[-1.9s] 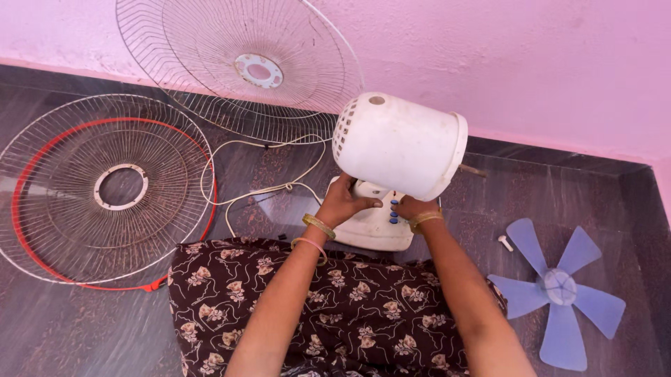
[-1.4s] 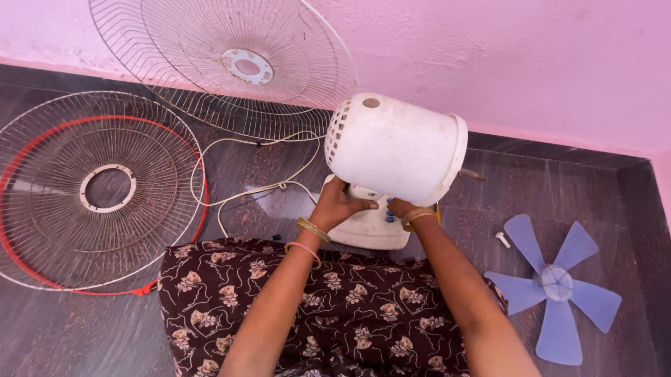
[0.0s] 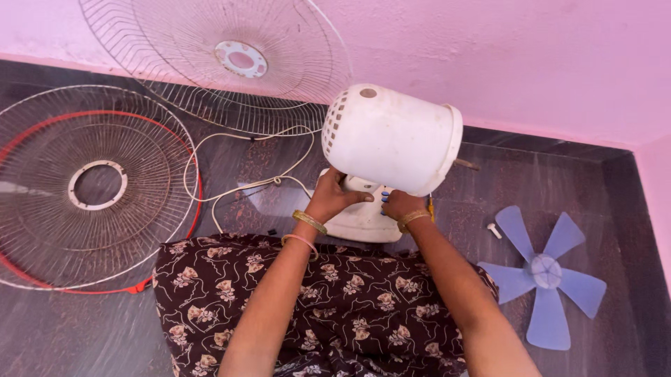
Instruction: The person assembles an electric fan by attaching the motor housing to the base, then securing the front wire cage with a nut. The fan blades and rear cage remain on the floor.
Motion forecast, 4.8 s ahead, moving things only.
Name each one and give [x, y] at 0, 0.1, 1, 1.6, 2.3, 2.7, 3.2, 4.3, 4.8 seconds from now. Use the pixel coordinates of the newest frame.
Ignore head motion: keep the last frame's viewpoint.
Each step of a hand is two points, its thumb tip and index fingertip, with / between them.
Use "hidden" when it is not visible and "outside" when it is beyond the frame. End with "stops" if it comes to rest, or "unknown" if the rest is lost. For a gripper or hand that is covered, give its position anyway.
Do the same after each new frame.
left hand: [371, 200]/[362, 167] [372, 200]/[361, 163] [368, 201]/[358, 161] [370, 199]/[359, 160] [372, 199]/[360, 165] [371, 200]/[359, 164] [370, 200]/[360, 163] [387, 192]/[363, 162] [385, 193]/[359, 161]
right hand: [385, 207]/[394, 204] [382, 206]/[390, 205] [381, 211]/[392, 222] [382, 202]/[388, 210] [386, 191]/[393, 193] [383, 216]/[392, 214] [384, 214]/[393, 217] [400, 197]/[397, 203] [397, 197]/[392, 201]

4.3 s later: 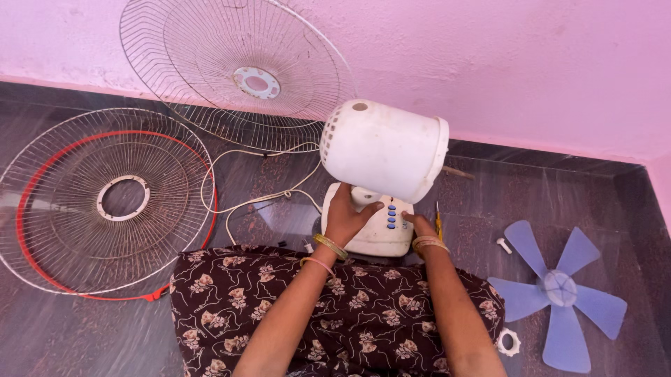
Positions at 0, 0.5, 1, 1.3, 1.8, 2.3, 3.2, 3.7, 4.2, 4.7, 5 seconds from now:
white fan body with motor housing and base: [377, 176] [372, 176] [359, 174] [354, 175] [375, 198] [394, 210] [399, 215] stops
white power cord: [263, 197] [263, 197] [263, 197] [263, 197] [263, 197] [263, 197] [263, 197] [263, 197] [283, 200] [194, 229] [210, 213]
left hand: [384, 206]/[362, 176] [383, 206]/[358, 176] [378, 196]/[346, 164] [370, 185]/[344, 162] [382, 202]/[368, 188] [383, 214]/[369, 200] [388, 219]/[383, 217] [390, 220]/[386, 218] [353, 271]/[348, 241] [274, 243]/[249, 227] [291, 266]/[283, 261]
right hand: [402, 211]/[399, 216] [398, 211]/[394, 214] [397, 217]/[398, 221] [413, 220]/[414, 220] [470, 201]/[489, 193] [477, 196]/[512, 188] [473, 195]/[510, 188] [471, 195]/[507, 184] [472, 192]/[505, 186] [472, 192]/[503, 183] [473, 191]/[502, 179]

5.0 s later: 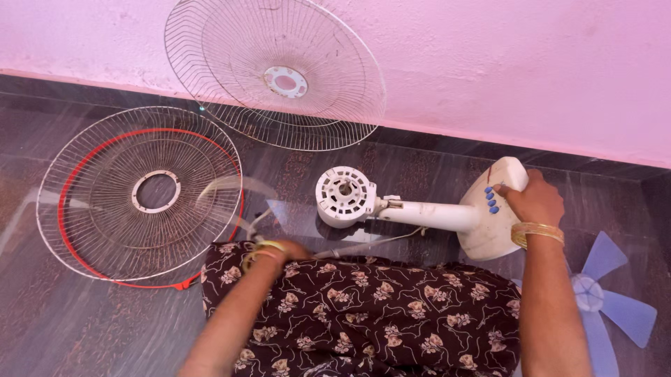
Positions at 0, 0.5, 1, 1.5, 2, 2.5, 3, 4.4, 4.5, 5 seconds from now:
yellow-handled screwdriver: hidden hidden hidden hidden hidden hidden hidden [493, 271] [493, 270] [519, 238]
white power cord: [239, 204] [296, 199] [295, 182] stops
left hand: [312, 259]/[303, 255] [318, 220]/[314, 210] [345, 208]/[325, 172] [344, 210]/[326, 175] [345, 210]/[325, 176] [339, 209]/[319, 175] [337, 209]/[320, 176] [342, 209]/[309, 172] stops
right hand: [494, 189]/[524, 178] [504, 184]/[520, 174] [527, 193]/[518, 190] [484, 208]/[481, 204] [485, 264]/[482, 248] [530, 215]/[498, 206] [509, 249]/[502, 244] [496, 285]/[495, 284] [497, 287]/[497, 287] [501, 247]/[505, 233]

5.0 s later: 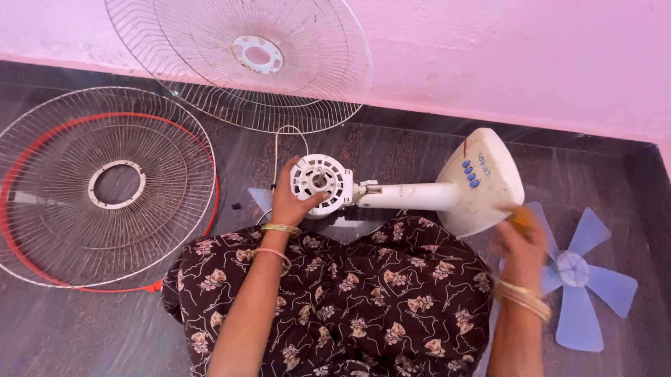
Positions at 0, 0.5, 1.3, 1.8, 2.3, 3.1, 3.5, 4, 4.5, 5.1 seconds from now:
white fan body with motor housing and base: [409, 196] [408, 195] [409, 194] [410, 193] [411, 192] [412, 195] [413, 195] [412, 199] [418, 209] [407, 200]
yellow-handled screwdriver: [519, 219] [391, 183] [387, 183] [393, 179] [393, 183] [402, 161] [397, 178] [392, 176] [388, 191] [377, 176]
left hand: [328, 197]/[299, 158] [326, 199]/[297, 161] [332, 199]/[302, 162] [329, 200]/[297, 160] [329, 197]/[300, 158] [330, 195]/[320, 178] [331, 195]/[304, 161] [326, 230]/[305, 184] [323, 246]/[321, 194] [318, 266]/[329, 196]
right hand: [500, 229]/[504, 214] [408, 213]/[405, 181] [408, 208]/[401, 182] [397, 209]/[405, 179] [402, 194]/[406, 178] [405, 194]/[398, 169] [406, 210]/[396, 184] [406, 216]/[397, 186] [405, 225]/[394, 203] [402, 216]/[386, 189]

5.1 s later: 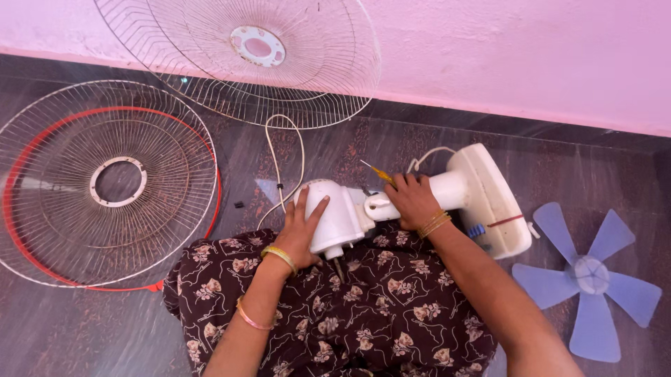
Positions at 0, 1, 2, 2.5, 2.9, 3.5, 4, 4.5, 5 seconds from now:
yellow-handled screwdriver: [382, 175] [394, 164] [526, 175] [440, 211] [383, 199] [378, 206] [375, 209] [373, 210] [376, 204]
left hand: [319, 269]/[330, 196] [370, 223]/[368, 194] [369, 227]/[370, 198] stops
right hand: [406, 217]/[390, 188] [403, 209]/[396, 183] [494, 206]/[516, 192] [443, 215]/[438, 204] [385, 203]/[385, 192] [385, 212]/[382, 202] [387, 216]/[384, 207] [387, 220]/[387, 213] [381, 205]/[392, 204]

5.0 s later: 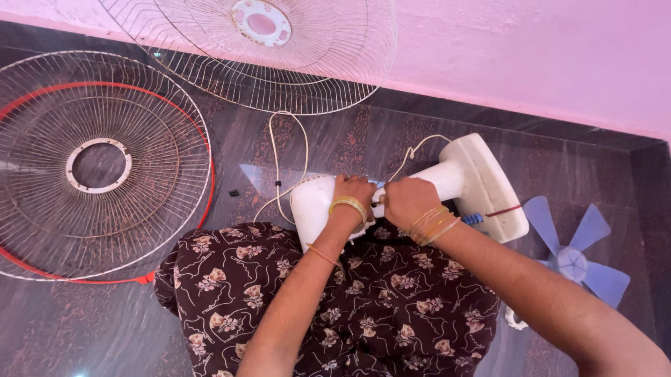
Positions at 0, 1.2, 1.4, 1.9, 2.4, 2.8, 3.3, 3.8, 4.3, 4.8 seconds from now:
white fan body with motor housing and base: [409, 193] [411, 193] [411, 193] [411, 193] [407, 194] [410, 194] [419, 193] [417, 193] [420, 188] [423, 184]
yellow-handled screwdriver: [381, 199] hidden hidden hidden [411, 191] [482, 218] [488, 265] [492, 304] stops
left hand: [369, 221]/[370, 195] [370, 217]/[374, 198] [370, 220]/[378, 194] [369, 218]/[371, 200] [369, 217]/[369, 193] [360, 216]/[362, 180] [332, 257]/[338, 190] [329, 249]/[338, 190] [323, 238]/[332, 178] [330, 177]/[323, 141]
right hand: [384, 199]/[394, 199] [386, 204]/[391, 200] [388, 211]/[391, 207] [385, 209]/[389, 209] [421, 195]/[414, 191] [488, 230]/[482, 212] [481, 274]/[481, 270] [486, 240]/[506, 222] [499, 216]/[516, 206] [513, 174]/[538, 175]

